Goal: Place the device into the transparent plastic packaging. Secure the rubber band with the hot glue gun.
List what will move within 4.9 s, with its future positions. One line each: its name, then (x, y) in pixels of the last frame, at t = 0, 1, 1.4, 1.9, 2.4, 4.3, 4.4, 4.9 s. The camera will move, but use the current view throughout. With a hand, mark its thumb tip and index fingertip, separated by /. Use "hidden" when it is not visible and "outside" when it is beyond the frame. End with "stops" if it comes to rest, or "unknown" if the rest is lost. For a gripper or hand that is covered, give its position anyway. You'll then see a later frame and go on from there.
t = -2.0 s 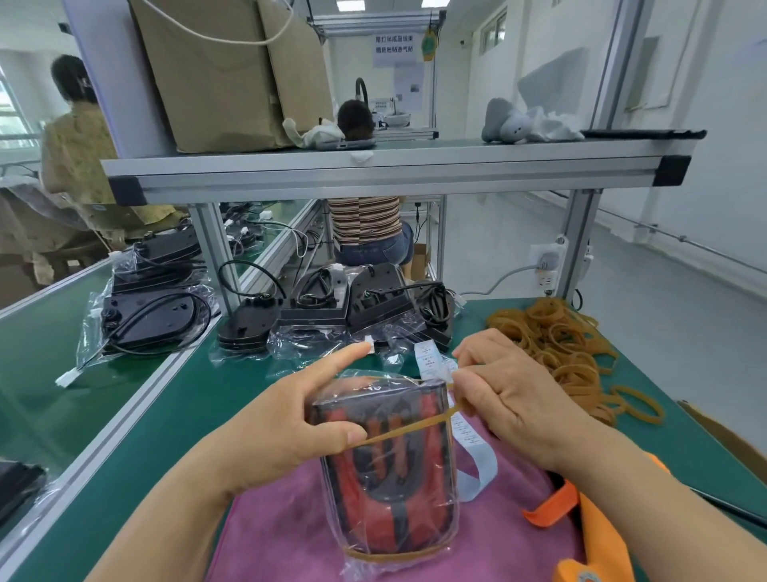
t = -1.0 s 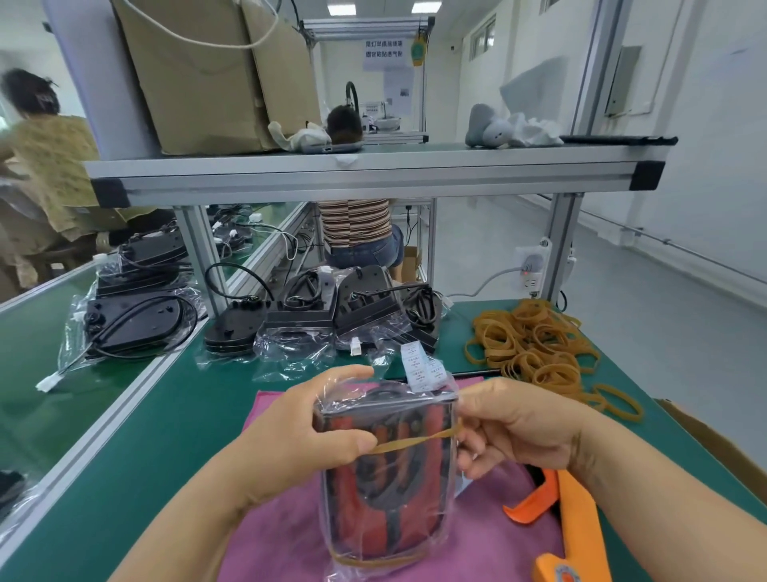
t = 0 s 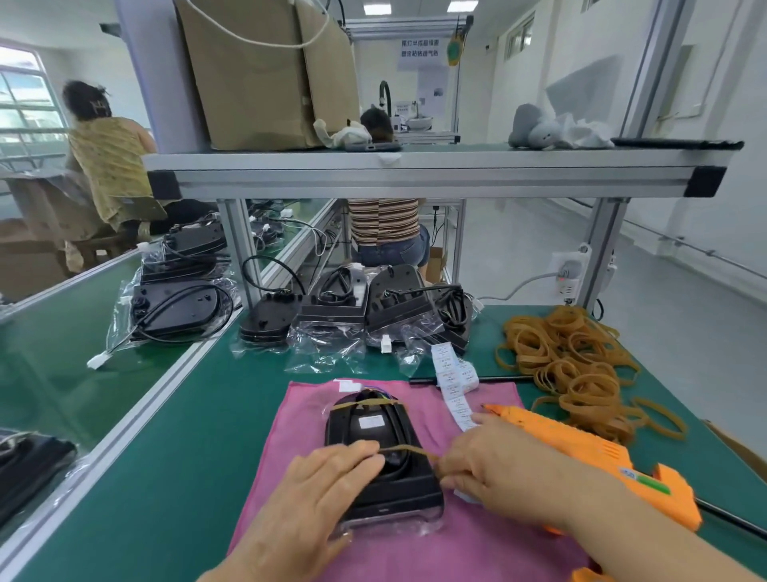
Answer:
black and red device in clear bag: (378, 458) (385, 475) stops
tan rubber band: (405, 449) (377, 481) stops
orange hot glue gun: (599, 462) (599, 462) (599, 462) (603, 477) (626, 442) hidden hidden hidden
left hand: (346, 555)/(381, 459) (381, 566)/(383, 487) (321, 413)/(343, 414) (337, 440)/(348, 435) stops
right hand: (438, 472)/(437, 478) (464, 454)/(456, 464) (530, 423)/(525, 429) (577, 501)/(639, 525) (597, 494)/(607, 497) unknown

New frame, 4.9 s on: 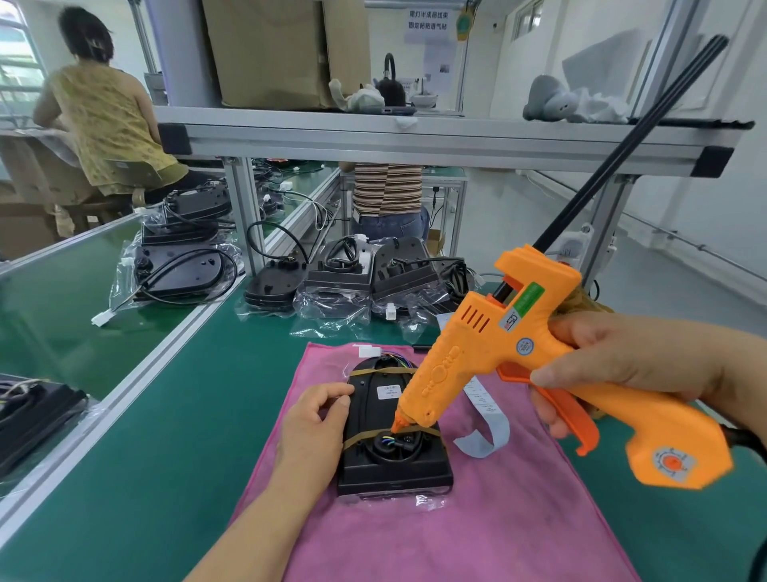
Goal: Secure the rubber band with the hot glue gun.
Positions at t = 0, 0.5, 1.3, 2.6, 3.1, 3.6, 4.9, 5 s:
orange hot glue gun: hidden (516, 336) (525, 340) hidden (529, 339) (606, 356) (598, 416) (598, 416)
left hand: (341, 400)/(354, 389) (341, 400)/(354, 388) (342, 400)/(355, 388) (343, 400)/(355, 388) (344, 401)/(355, 388) (343, 402)/(356, 389) (346, 401)/(351, 380) (344, 401)/(338, 377)

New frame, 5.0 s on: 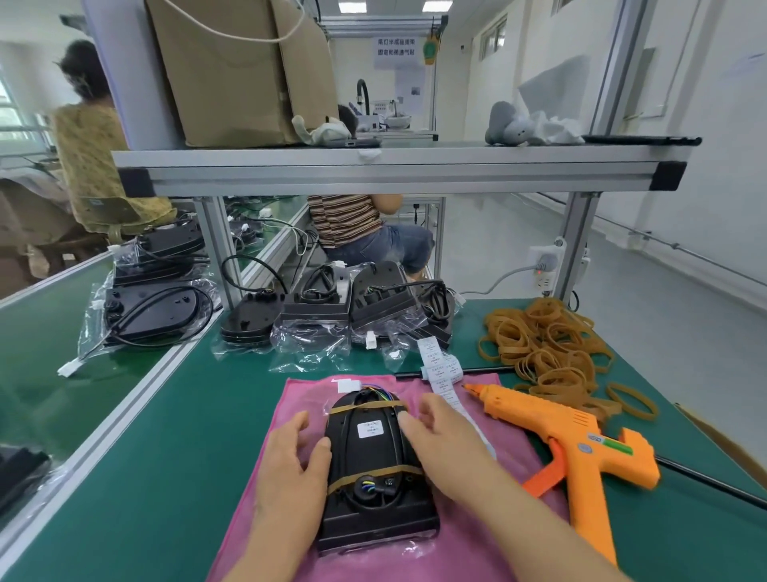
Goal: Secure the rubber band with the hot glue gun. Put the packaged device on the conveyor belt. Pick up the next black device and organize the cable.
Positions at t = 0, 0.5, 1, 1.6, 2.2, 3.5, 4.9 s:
black and red device in clear bag: (374, 468) (332, 438) outside outside outside hidden hidden
tan rubber band: (375, 472) (330, 456) outside outside outside hidden hidden
black device with loose cable: (381, 295) (381, 295) (381, 295) hidden hidden (385, 296) (373, 331)
left hand: (323, 442)/(317, 417) (294, 416)/(310, 406) outside outside outside (376, 266)/(363, 262) (329, 296)/(321, 290)
right hand: (400, 410)/(408, 420) (333, 399)/(327, 389) outside outside outside (401, 269)/(426, 278) (410, 325)/(430, 285)

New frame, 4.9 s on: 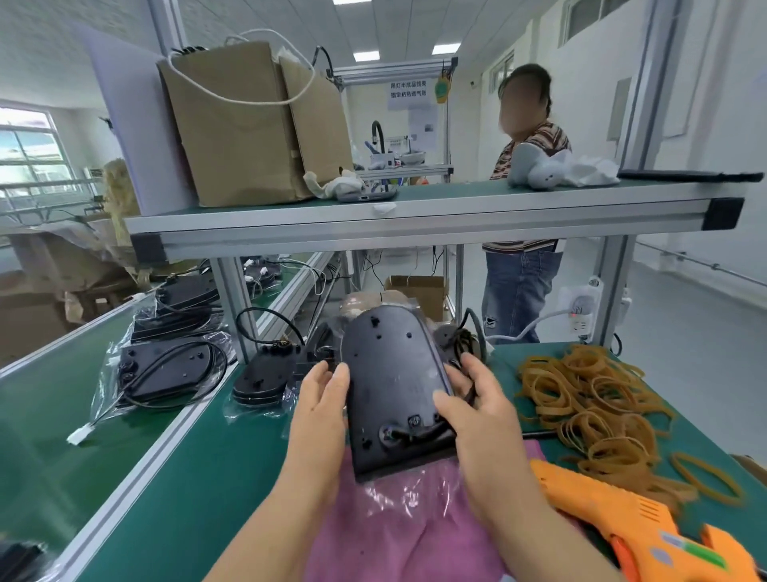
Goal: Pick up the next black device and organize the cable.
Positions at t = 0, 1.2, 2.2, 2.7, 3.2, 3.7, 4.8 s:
black device with loose cable: (394, 390) outside outside outside outside outside outside
left hand: (343, 365)/(336, 354) (415, 461)/(402, 393) (252, 441)/(283, 431) (314, 547)/(299, 556) unknown
right hand: (435, 398)/(456, 348) (498, 484)/(471, 420) (425, 490)/(404, 476) (429, 514)/(399, 507) (425, 526)/(400, 519) (408, 528)/(387, 526) outside

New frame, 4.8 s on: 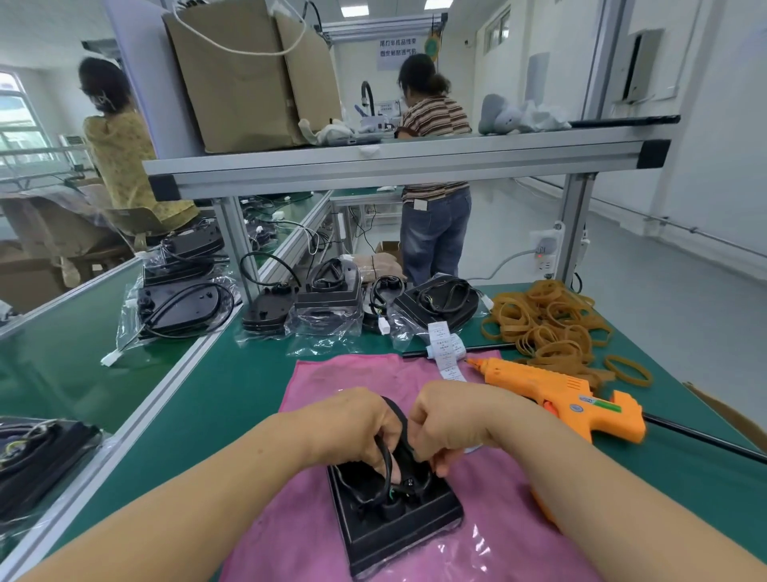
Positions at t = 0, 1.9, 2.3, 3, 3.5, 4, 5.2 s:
black device with loose cable: (389, 494) hidden (387, 499) (384, 494) (383, 481) (379, 476) (380, 474)

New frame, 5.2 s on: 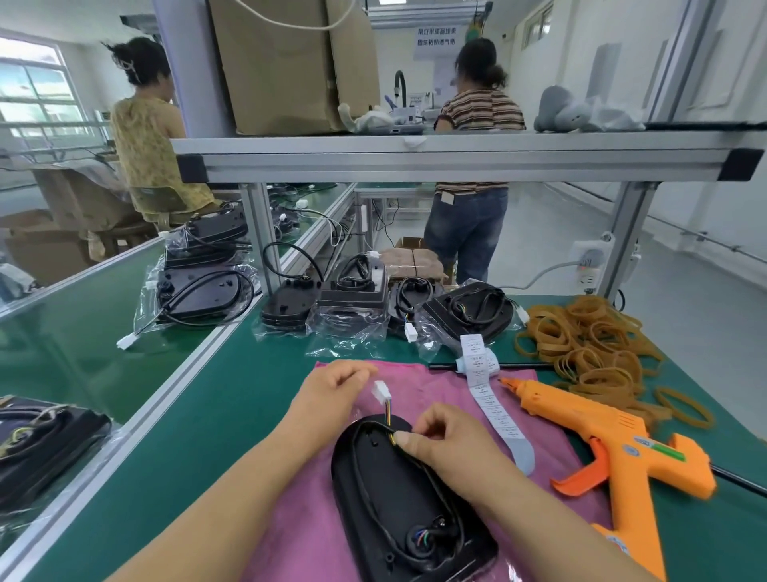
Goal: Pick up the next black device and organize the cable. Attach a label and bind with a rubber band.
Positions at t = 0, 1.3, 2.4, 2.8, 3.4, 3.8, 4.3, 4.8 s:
white label strip: (490, 406) (498, 386) (487, 376) (477, 392) (479, 385) stops
small white label sticker: hidden hidden hidden (375, 430) (381, 458) (384, 464) (380, 459) (392, 448)
left hand: (365, 373)/(381, 371) (463, 384)/(469, 379) (463, 387)/(460, 391) (372, 434)/(360, 400) (377, 450)/(372, 417) (387, 441)/(370, 411) (374, 444)/(358, 429) (393, 437)/(379, 411)
right hand: (389, 436)/(415, 440) (470, 393)/(463, 384) (468, 378)/(453, 378) (465, 393)/(465, 359) (399, 420)/(397, 412) (379, 445)/(394, 412) (382, 442)/(395, 412) (399, 423)/(413, 403)

